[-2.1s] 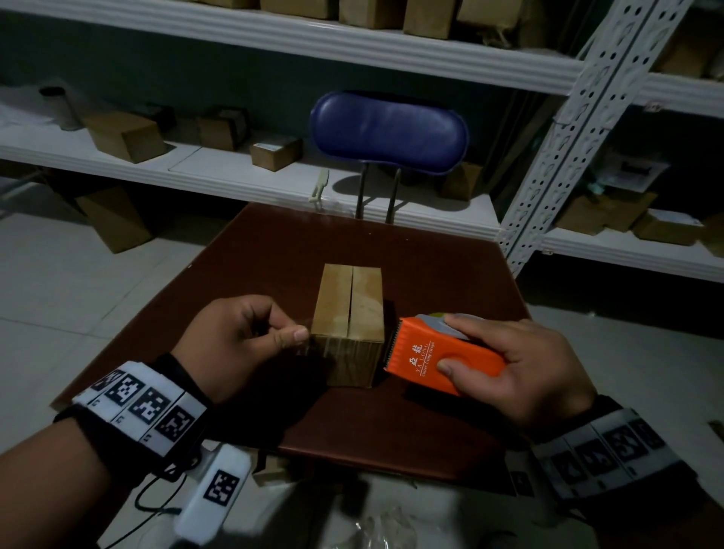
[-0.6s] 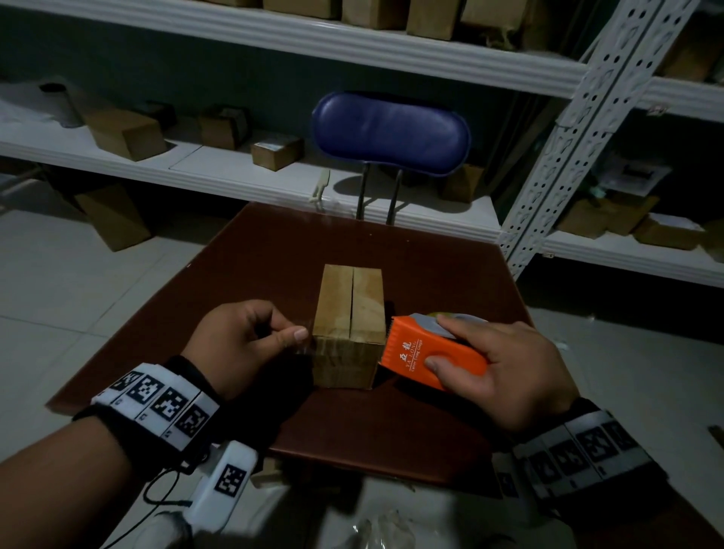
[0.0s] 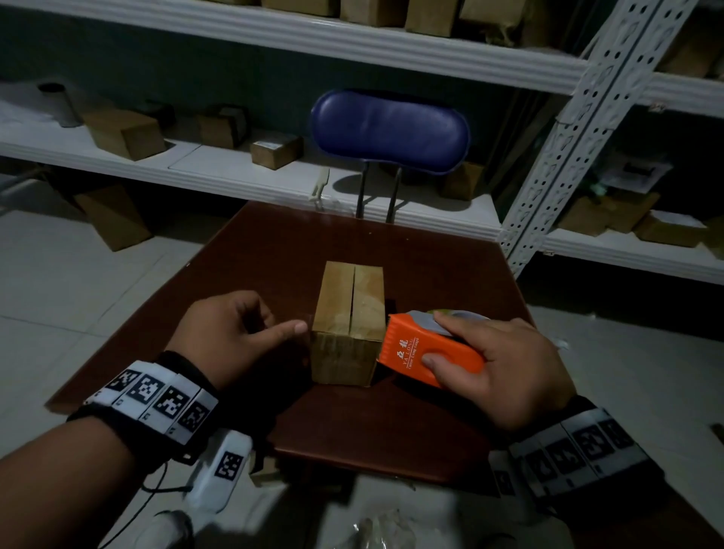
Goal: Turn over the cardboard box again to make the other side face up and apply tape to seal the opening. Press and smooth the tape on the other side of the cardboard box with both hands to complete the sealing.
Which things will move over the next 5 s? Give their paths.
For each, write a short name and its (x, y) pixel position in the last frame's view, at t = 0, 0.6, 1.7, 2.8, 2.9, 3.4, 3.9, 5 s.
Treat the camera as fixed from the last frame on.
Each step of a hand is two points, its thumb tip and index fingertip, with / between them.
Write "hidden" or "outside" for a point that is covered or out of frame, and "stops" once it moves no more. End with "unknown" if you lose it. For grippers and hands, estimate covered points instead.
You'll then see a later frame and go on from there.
orange tape dispenser with tape roll: (442, 350) (445, 349) (463, 349) (465, 348) (463, 350) (458, 358) (451, 356) (452, 360)
left hand: (304, 327)/(271, 333) (363, 348)/(361, 274) (364, 344)/(362, 311) (365, 346)/(363, 311) (366, 346)/(364, 310) (367, 347)/(366, 313) stops
right hand: (427, 362)/(434, 318) (431, 363)/(438, 320) (451, 365)/(453, 320) (448, 353)/(450, 311) (444, 351)/(446, 307) (433, 351)/(448, 324) (422, 345)/(446, 331) (423, 307)/(428, 310)

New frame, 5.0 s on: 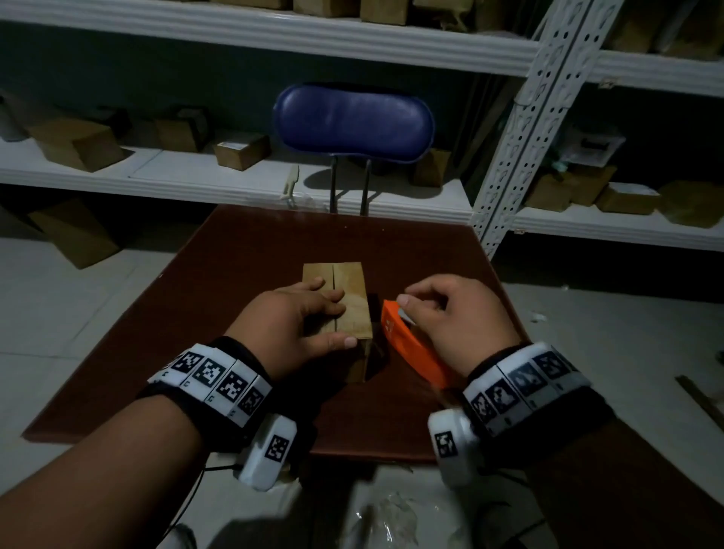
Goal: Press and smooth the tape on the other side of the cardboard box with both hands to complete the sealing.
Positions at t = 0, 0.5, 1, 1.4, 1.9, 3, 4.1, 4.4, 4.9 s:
small brown cardboard box: (338, 320) (342, 339) (341, 342) (338, 342) (347, 340) stops
left hand: (352, 344)/(347, 303) (335, 369)/(335, 296) (303, 347)/(287, 362) (293, 343)/(283, 355) (294, 336)/(282, 345) (331, 372)/(287, 355) (337, 373)/(293, 319) (331, 374)/(291, 323) (328, 375)/(291, 325)
right hand: (400, 295)/(406, 297) (403, 310)/(387, 328) (381, 337)/(381, 357) (384, 343)/(385, 353) (388, 345)/(386, 354) (350, 377)/(398, 362) (353, 364)/(368, 309) (364, 363)/(381, 306) (369, 362)/(384, 306)

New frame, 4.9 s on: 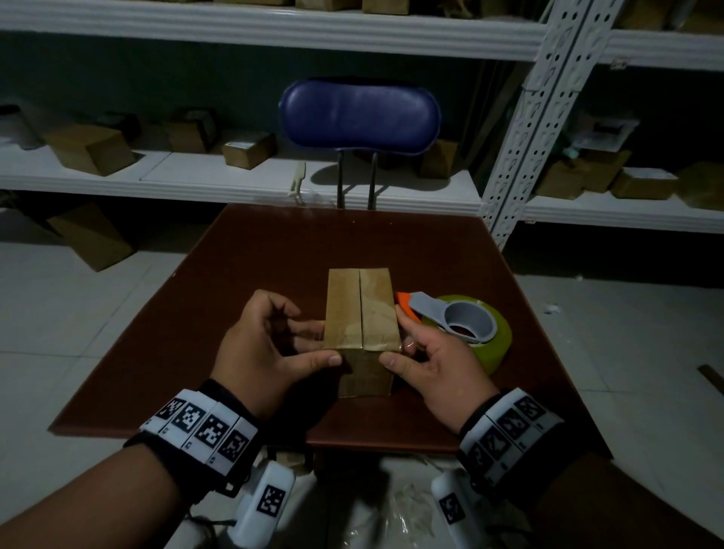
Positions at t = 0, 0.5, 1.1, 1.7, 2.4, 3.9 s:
small brown cardboard box: (362, 332) (363, 332) (361, 328) (363, 323) (363, 322) (345, 329)
left hand: (339, 367)/(302, 318) (328, 365)/(298, 315) (317, 363)/(321, 343) (314, 334)/(313, 351) (329, 326)/(316, 354) (294, 299)/(330, 322)
right hand: (380, 353)/(393, 298) (387, 351)/(396, 296) (407, 347)/(406, 352) (401, 347)/(402, 355) (399, 347)/(398, 361) (360, 351)/(364, 382)

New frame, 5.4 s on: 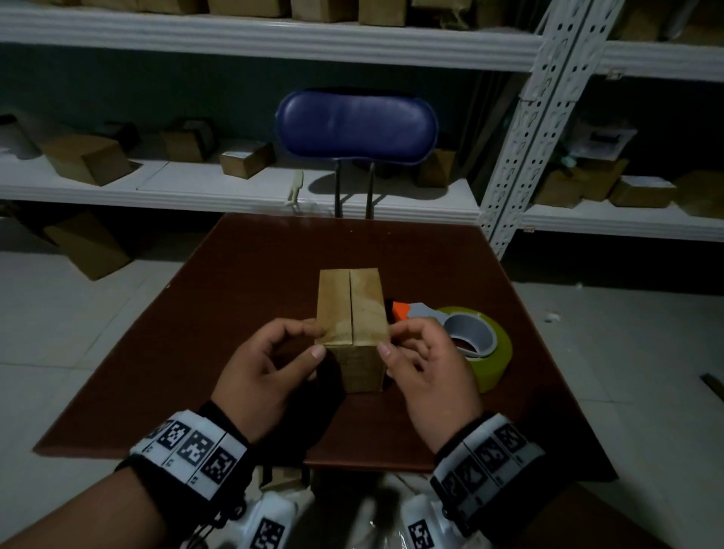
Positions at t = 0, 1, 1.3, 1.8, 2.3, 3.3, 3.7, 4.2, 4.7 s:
left hand: (320, 351)/(323, 333) (327, 345)/(322, 352) (328, 340)/(311, 330) (319, 308)/(315, 309) (332, 321)/(339, 319) (323, 319)/(330, 325) (321, 320)/(330, 322) (333, 354)/(326, 319) (334, 389)/(323, 322)
right hand: (381, 345)/(389, 331) (373, 332)/(380, 349) (371, 334)/(389, 327) (373, 305)/(370, 295) (350, 324)/(371, 293) (348, 323)/(370, 294) (343, 335)/(364, 299) (344, 367)/(372, 299) (346, 378)/(373, 304)

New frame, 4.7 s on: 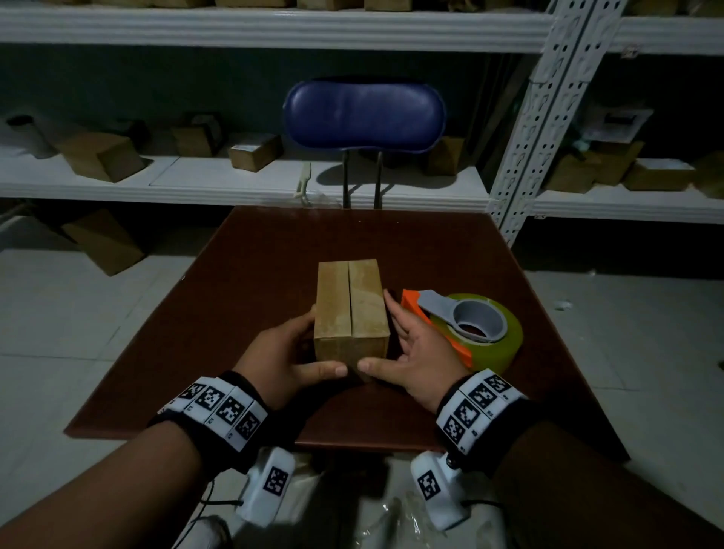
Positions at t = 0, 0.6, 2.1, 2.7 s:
small brown cardboard box: (351, 320) (351, 320) (333, 237) (327, 243)
left hand: (347, 373)/(335, 309) (320, 312)/(334, 318) (306, 244)/(309, 239) (298, 246)/(305, 249)
right hand: (358, 362)/(384, 291) (374, 304)/(378, 280) (363, 220)/(348, 237) (352, 223)/(339, 243)

